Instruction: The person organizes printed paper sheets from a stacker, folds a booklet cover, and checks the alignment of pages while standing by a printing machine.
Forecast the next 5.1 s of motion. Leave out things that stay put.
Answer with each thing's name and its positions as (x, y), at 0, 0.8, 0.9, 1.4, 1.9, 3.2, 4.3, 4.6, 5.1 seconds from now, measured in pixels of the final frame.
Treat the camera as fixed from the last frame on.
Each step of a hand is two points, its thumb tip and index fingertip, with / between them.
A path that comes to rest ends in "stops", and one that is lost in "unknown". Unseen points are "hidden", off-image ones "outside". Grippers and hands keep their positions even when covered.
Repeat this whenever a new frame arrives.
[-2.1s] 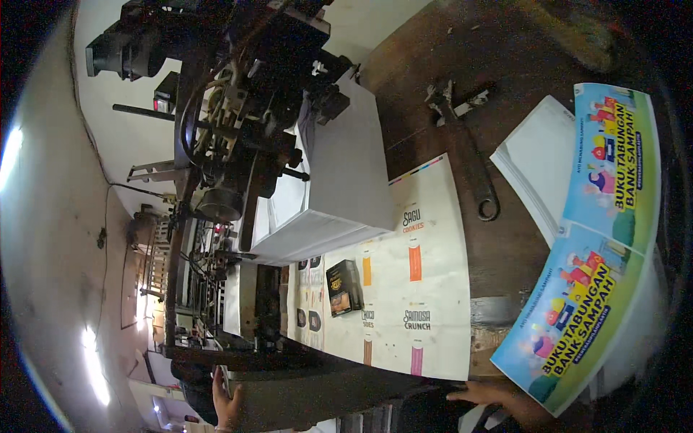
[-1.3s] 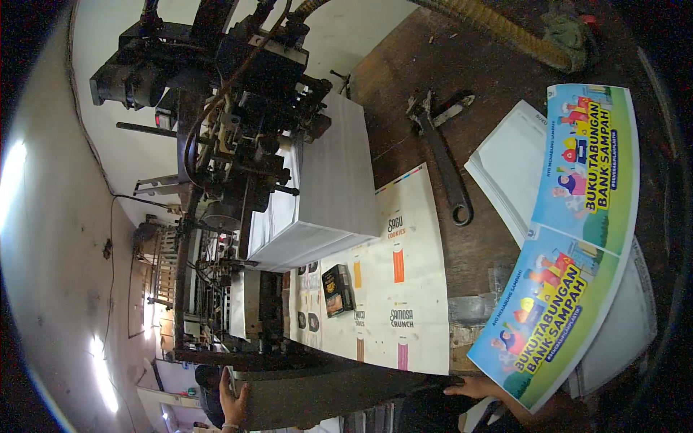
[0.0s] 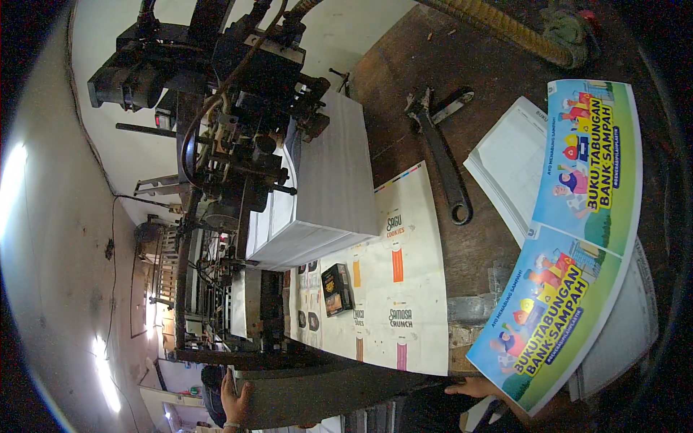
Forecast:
left hand: (246, 386)/(228, 369) (246, 386)/(227, 370) (247, 385)/(228, 369) (248, 385)/(229, 369) (259, 386)/(222, 368) (273, 385)/(235, 373) (273, 379)/(236, 369) (272, 378)/(236, 369) unknown

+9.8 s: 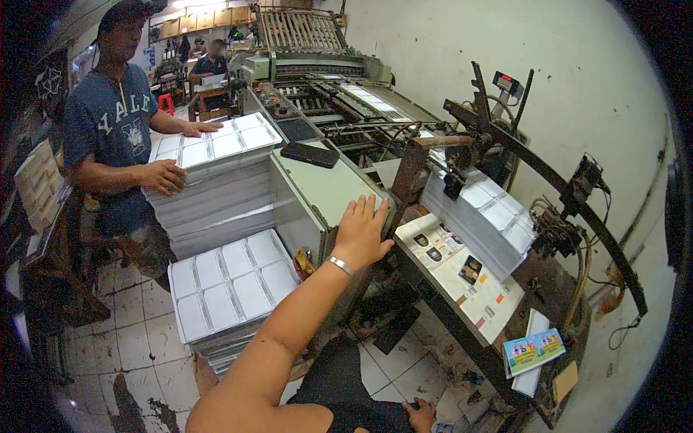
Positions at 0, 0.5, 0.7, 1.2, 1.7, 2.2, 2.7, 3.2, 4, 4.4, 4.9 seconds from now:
left hand: (391, 241)/(384, 198) (387, 243)/(382, 198) (390, 244)/(383, 196) (301, 155)/(279, 162) (366, 238)/(368, 197) (366, 240)/(364, 207) (349, 201)/(311, 166) (358, 239)/(344, 194) (359, 238)/(343, 191) (360, 242)/(345, 197) (339, 238)/(328, 211)
right hand: (405, 405)/(418, 400) (401, 403)/(416, 399) (403, 402)/(416, 398) (405, 400)/(416, 399) (404, 402)/(418, 400) (403, 402)/(417, 399) (405, 398)/(420, 393) (401, 403)/(421, 393) (360, 381)/(337, 349) (359, 402)/(357, 397) (350, 389)/(360, 381)

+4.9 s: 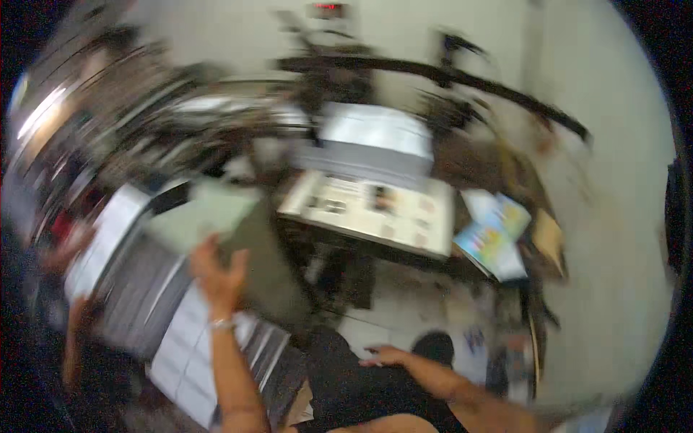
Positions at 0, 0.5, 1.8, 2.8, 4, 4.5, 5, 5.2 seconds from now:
booklet with colorful blue-green cover: (493, 233) (493, 233) (446, 250) (260, 336) (276, 327) (274, 323) (278, 331) (279, 334)
left hand: (241, 254)/(215, 237) (230, 245)/(205, 217) (289, 289)/(222, 257) (273, 338)/(278, 323) (273, 340)/(291, 323) (288, 338)/(292, 325) (280, 342)/(258, 338) (278, 344)/(253, 333)
right hand: (360, 365)/(365, 349) (365, 354)/(370, 334) (486, 237)/(482, 221) (282, 370)/(257, 324) (304, 356)/(297, 335) (305, 337)/(306, 331) (300, 325)/(307, 319) (293, 337)/(296, 331)

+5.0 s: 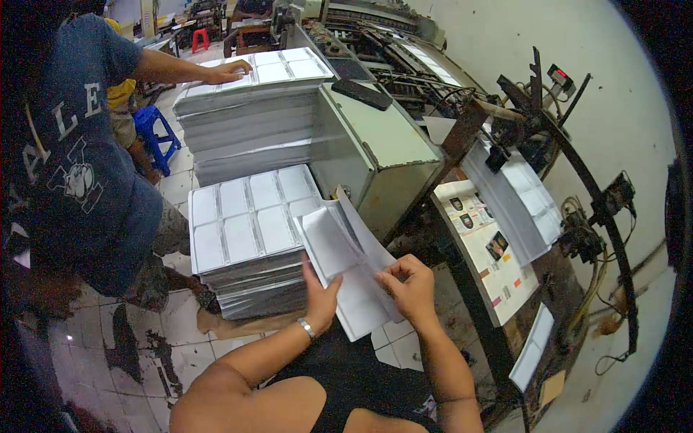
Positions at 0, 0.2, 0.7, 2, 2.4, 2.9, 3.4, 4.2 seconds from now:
booklet with colorful blue-green cover: (349, 265) (347, 268) (354, 261) (340, 256) (342, 261) (356, 258) (351, 254) (365, 292)
left hand: (340, 275)/(322, 256) (336, 275)/(323, 249) (325, 262)/(338, 262) (329, 267)/(328, 250) (331, 267)/(331, 250) (335, 268)/(304, 242) (327, 260)/(329, 253) (265, 128)/(270, 133)
right hand: (381, 276)/(390, 277) (369, 281)/(373, 278) (399, 273)/(393, 257) (381, 280)/(390, 267) (389, 286)/(399, 278) (416, 283)/(427, 283) (413, 287)/(421, 286) (432, 309)/(441, 306)

